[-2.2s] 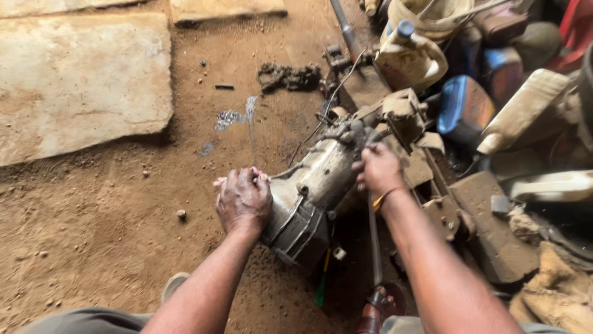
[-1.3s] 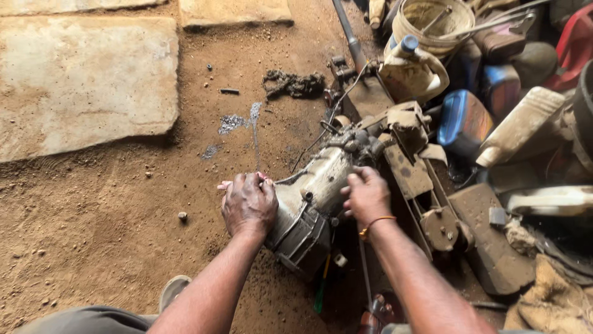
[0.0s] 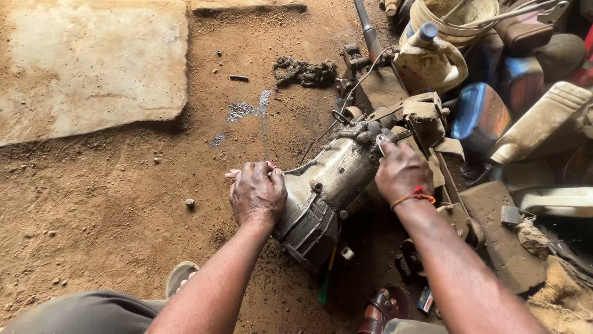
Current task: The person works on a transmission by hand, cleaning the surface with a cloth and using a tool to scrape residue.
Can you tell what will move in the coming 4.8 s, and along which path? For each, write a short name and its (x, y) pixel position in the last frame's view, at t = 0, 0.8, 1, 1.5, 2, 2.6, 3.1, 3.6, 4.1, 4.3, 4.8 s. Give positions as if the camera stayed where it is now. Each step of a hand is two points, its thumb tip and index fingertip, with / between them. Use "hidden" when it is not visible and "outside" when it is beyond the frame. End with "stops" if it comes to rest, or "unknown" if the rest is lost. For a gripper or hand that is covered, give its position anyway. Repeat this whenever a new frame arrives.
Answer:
long flat metal scraper blade: (383, 145) (398, 162) (376, 171) (401, 233) (381, 226) (393, 233) (403, 239) (384, 232) (373, 231) (387, 230) (387, 232)
left hand: (274, 171)/(269, 173) (273, 168)/(270, 169) (277, 166)/(271, 167) (276, 166)/(270, 169) (279, 163)/(272, 165) (289, 175)/(281, 171) (293, 170)/(285, 167) (293, 168)/(286, 165) (291, 172)/(282, 168) stops
right hand: (387, 160)/(386, 146) (394, 168)/(401, 165) (380, 172)/(386, 172) (390, 168)/(391, 166) (385, 161)/(386, 163) (368, 178)/(371, 175) (392, 168)/(397, 165) (388, 172)/(392, 173) (379, 178)/(379, 182) (391, 167)/(395, 168) (380, 174)/(385, 168)

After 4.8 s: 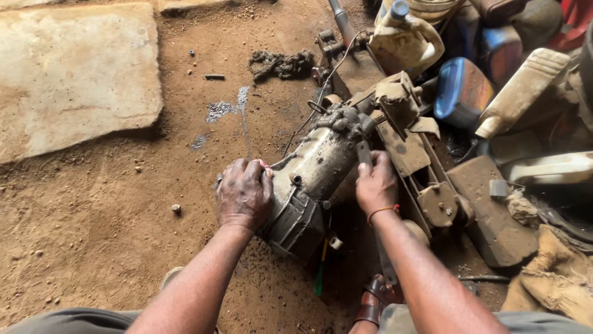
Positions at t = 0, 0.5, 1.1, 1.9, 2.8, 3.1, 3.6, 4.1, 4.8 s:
long flat metal scraper blade: (376, 223) (399, 197) (429, 164) (408, 171) (424, 160) (431, 157) (408, 174) (433, 155) (431, 161)
right hand: (363, 165)/(369, 158) (341, 192)/(344, 185) (363, 167)/(366, 166) (352, 186)/(351, 186) (352, 170)/(356, 177) (357, 169)/(358, 175) (348, 185)/(348, 189) (379, 161)/(374, 158) (354, 165)/(356, 165)

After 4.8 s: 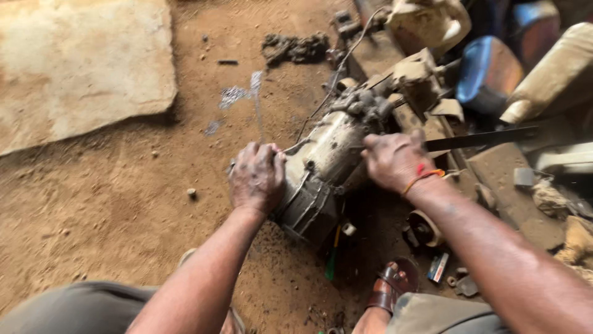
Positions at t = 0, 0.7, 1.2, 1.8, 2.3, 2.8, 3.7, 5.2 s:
long flat metal scraper blade: (445, 144) (442, 142) (418, 145) (411, 158) (447, 146) (434, 151) (414, 149) (422, 162)
right hand: (364, 149)/(366, 149) (348, 163)/(360, 166) (359, 146)/(358, 142) (348, 168)/(354, 173) (370, 154)/(372, 156) (359, 165)/(362, 169) (349, 161)/(356, 166) (345, 169)/(350, 167)

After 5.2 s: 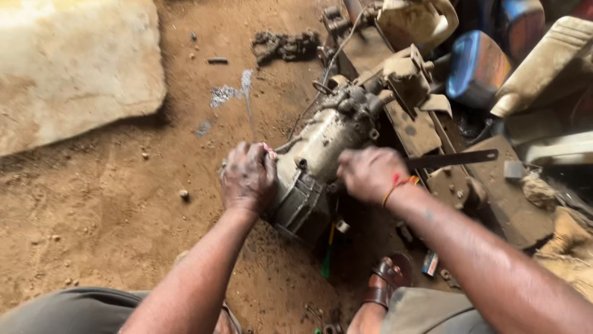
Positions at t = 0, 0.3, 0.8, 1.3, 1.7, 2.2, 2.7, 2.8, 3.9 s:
long flat metal scraper blade: (419, 162) (410, 198) (397, 259) (401, 267) (325, 201) (325, 198) (330, 183) (327, 193) (334, 189)
right hand: (342, 170)/(347, 167) (336, 178)/(342, 172) (320, 222)/(329, 223) (333, 215)/(339, 214) (330, 211)/(334, 218) (333, 196)/(339, 204) (330, 191)/(336, 197) (332, 191)/(337, 198) (330, 206)/(337, 205)

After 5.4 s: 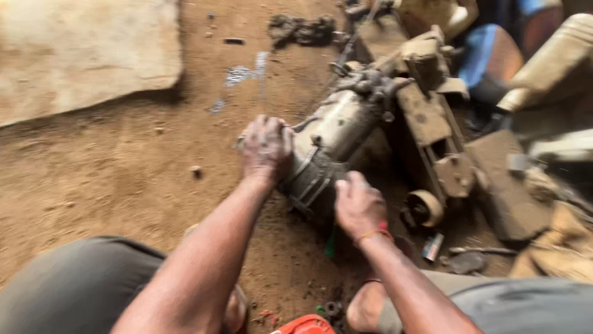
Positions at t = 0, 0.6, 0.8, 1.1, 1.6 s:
right hand: (334, 185)/(339, 191) (323, 202)/(328, 207) (326, 204)/(332, 206) (315, 201)/(321, 204) (309, 196)/(312, 192)

